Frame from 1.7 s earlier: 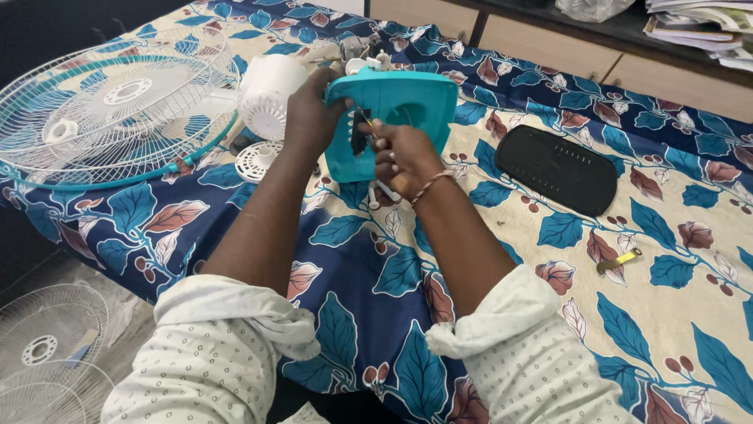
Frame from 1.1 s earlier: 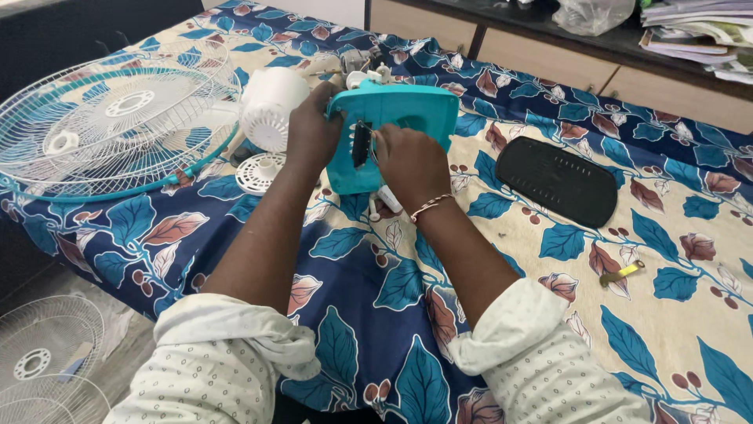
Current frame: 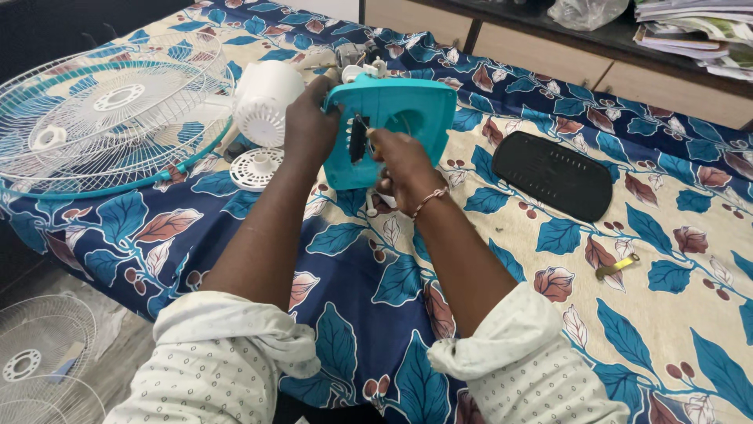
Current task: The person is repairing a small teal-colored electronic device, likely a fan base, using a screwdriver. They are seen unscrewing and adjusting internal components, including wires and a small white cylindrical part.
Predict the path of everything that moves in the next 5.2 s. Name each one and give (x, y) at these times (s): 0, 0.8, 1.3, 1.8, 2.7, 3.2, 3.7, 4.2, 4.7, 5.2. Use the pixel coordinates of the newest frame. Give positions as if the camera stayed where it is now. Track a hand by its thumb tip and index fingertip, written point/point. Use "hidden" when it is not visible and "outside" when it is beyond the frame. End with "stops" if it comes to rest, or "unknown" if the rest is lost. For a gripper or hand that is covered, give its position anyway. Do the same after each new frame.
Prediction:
yellow-handled screwdriver: (372, 137) (370, 136) (374, 134) (371, 131) (373, 135) (368, 143) (420, 151) (442, 175) (446, 175) (449, 182)
left hand: (340, 105)/(334, 89) (339, 105)/(331, 89) (339, 106)/(333, 88) (338, 106)/(332, 88) (341, 109)/(334, 89) (337, 111)/(332, 86) (336, 155)/(320, 124) (353, 169)/(326, 134) (355, 164)/(334, 146) (356, 165)/(335, 148)
right hand: (375, 133)/(376, 145) (370, 142)/(375, 146) (378, 132)/(368, 144) (372, 137)/(382, 147) (369, 133)/(377, 146) (371, 136)/(355, 143) (419, 153)/(420, 144) (438, 179)/(446, 173) (459, 167)/(452, 171) (485, 179)/(476, 181)

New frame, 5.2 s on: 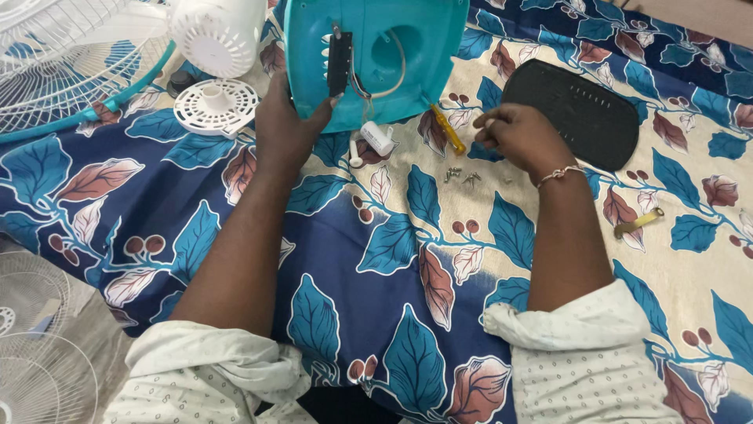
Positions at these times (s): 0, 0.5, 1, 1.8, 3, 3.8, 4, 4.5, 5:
small metal screw: hidden hidden (473, 163) (461, 167) hidden (341, 98) stops
left hand: (331, 104)/(303, 81) (331, 103)/(305, 79) (331, 103)/(303, 80) (329, 102)/(305, 80) (330, 105)/(302, 80) (324, 94)/(294, 80) (325, 102)/(311, 100) (335, 109)/(326, 96) (330, 106)/(322, 101)
right hand: (490, 123)/(478, 126) (482, 182)/(471, 175) (482, 166)/(475, 160) (472, 166)/(466, 165) (342, 120)/(344, 111) (344, 100)/(347, 90) (346, 100)/(347, 90) (349, 99)/(351, 89) (345, 101)/(346, 94)

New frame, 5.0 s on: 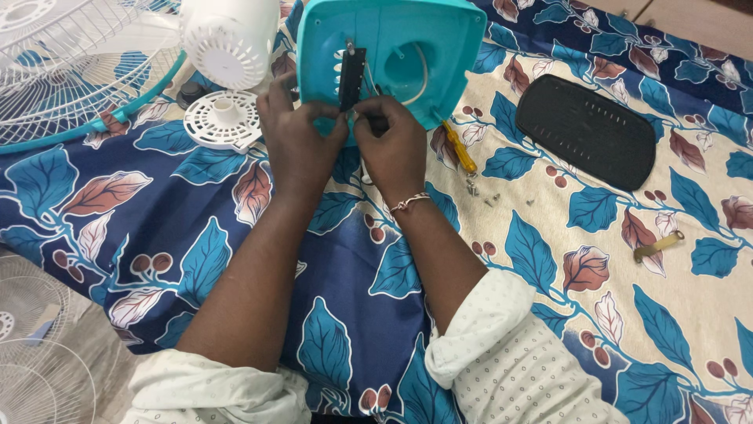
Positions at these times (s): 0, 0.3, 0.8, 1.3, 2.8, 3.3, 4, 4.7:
right hand: (357, 118)/(358, 111) (350, 121)/(351, 115) (349, 119)/(348, 112) (349, 119)/(346, 113) (349, 115)/(353, 111) (352, 117)/(354, 109) (343, 119)/(352, 117) (340, 122)/(353, 120)

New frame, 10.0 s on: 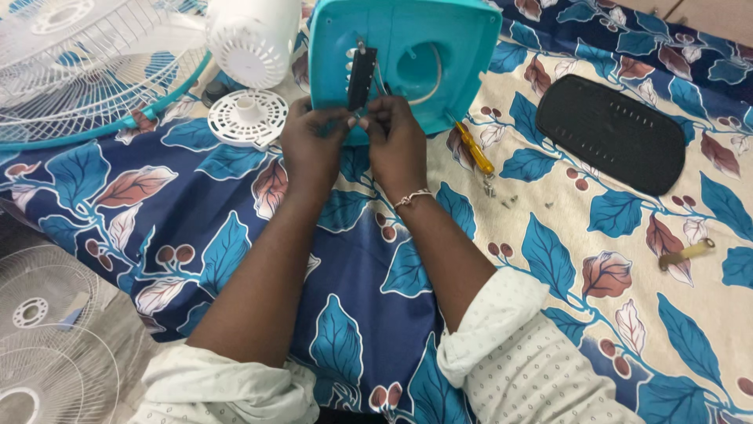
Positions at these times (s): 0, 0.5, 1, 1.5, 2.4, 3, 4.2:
yellow-handled screwdriver: (473, 146) (473, 146) (473, 146) (473, 146) (473, 146) (469, 145) (384, 123)
right hand: (363, 120)/(373, 108) (362, 120)/(373, 110) (359, 117)/(366, 111) (363, 117)/(368, 110) (365, 119)/(361, 115) (482, 141)/(503, 136) (381, 131)/(397, 121)

